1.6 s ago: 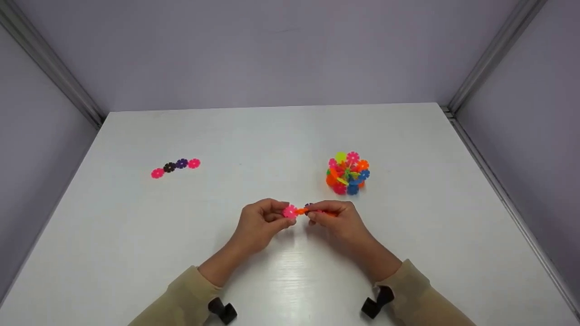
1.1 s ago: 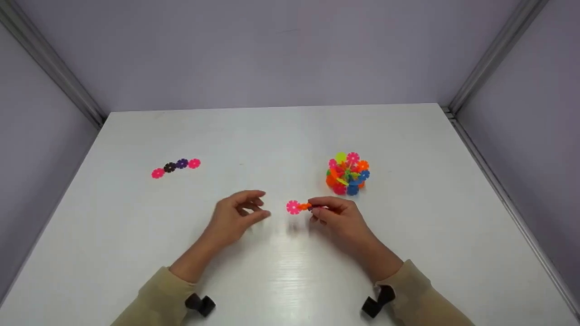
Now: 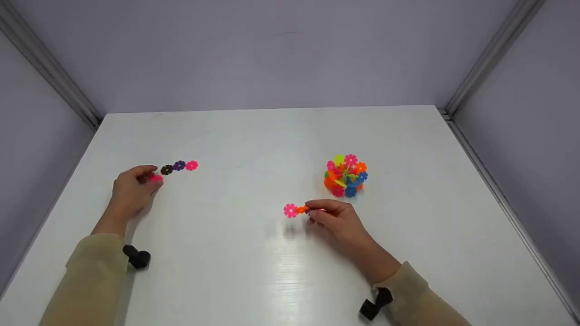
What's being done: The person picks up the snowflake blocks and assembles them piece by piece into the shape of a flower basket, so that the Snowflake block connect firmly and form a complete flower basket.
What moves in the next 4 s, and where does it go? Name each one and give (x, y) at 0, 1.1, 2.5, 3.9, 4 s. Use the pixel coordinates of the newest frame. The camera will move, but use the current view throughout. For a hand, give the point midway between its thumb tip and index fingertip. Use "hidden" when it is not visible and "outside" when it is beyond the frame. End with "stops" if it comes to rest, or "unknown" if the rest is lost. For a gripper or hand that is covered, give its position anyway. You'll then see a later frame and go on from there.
pink snowflake block: (156, 178) (277, 208) (283, 209) (287, 222) (287, 218)
left hand: (163, 175) (280, 211) (288, 211) (292, 217) (283, 211)

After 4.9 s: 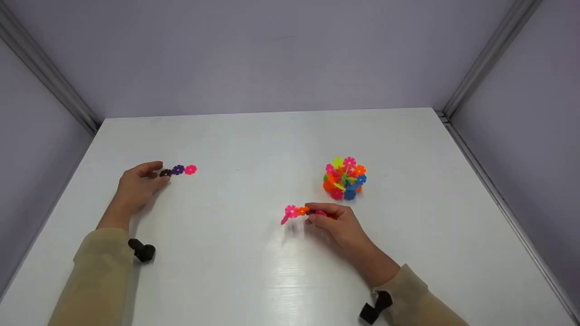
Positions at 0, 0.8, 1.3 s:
brown snowflake block: (166, 173) (175, 190) (247, 203)
left hand: (169, 170) (186, 189) (252, 203)

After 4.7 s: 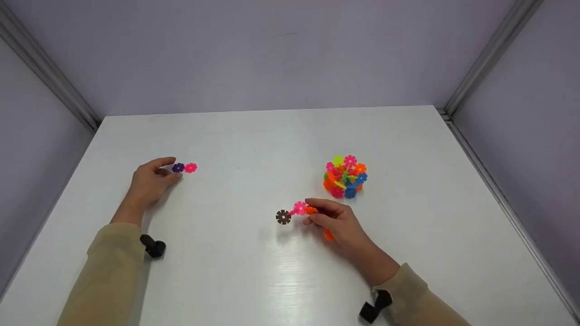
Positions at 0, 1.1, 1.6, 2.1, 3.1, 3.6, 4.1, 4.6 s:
multicolored snowflake block chain: (320, 216) (319, 215) (321, 215) (323, 214) (322, 240) (325, 240) (324, 243) (321, 232)
pink snowflake block: (300, 208) (300, 208) (301, 206) (304, 203) (313, 218) (312, 222) (310, 225) (307, 214)
pink snowflake block: (292, 213) (292, 212) (293, 210) (295, 207) (303, 214) (303, 217) (301, 219) (297, 211)
purple snowflake block: (178, 168) (213, 193) (265, 212) (278, 214) (284, 213) (287, 215) (287, 217) (278, 213)
left hand: (181, 166) (217, 189) (267, 209) (280, 214) (287, 213) (289, 214) (289, 216) (284, 211)

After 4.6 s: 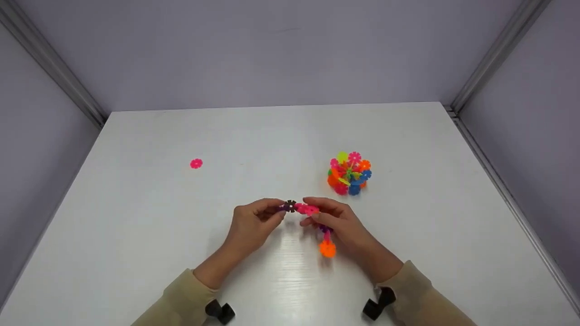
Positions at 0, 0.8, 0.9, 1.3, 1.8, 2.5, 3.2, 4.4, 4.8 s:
multicolored snowflake block chain: (324, 228) (326, 223) (326, 224) (326, 224) (326, 223) (327, 221) (323, 239) stops
pink snowflake block: (311, 210) (309, 209) (309, 208) (309, 209) (310, 209) (312, 205) (315, 220) stops
pink snowflake block: (196, 163) (196, 163) (196, 163) (198, 163) (211, 177) (270, 210) (278, 211) stops
left hand: (288, 207) (204, 161) (198, 159) (200, 160) (218, 175) (275, 209) (283, 211) stops

